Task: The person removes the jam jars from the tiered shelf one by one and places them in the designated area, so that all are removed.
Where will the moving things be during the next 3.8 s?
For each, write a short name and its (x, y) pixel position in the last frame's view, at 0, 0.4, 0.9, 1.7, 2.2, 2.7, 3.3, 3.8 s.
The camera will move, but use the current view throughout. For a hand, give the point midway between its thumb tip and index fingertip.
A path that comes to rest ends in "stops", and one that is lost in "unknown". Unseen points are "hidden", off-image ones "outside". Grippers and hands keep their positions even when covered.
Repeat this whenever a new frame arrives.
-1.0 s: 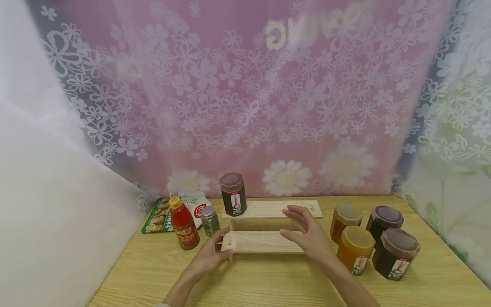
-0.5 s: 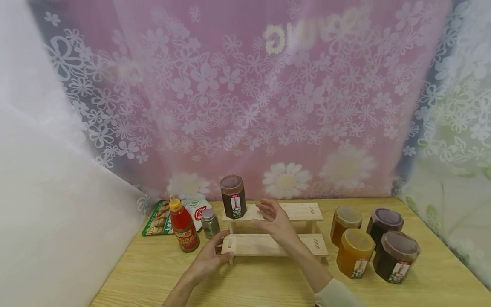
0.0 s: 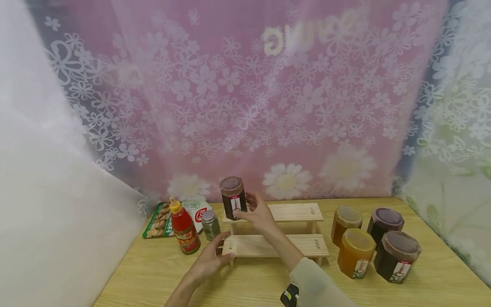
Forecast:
dark red jam jar with brownish lid: (234, 199) (234, 198) (238, 200) (265, 216) (291, 229) (325, 246) (361, 271) (386, 280)
right hand: (246, 201) (238, 199) (242, 201) (266, 215) (292, 228) (331, 241) (366, 265) (389, 273)

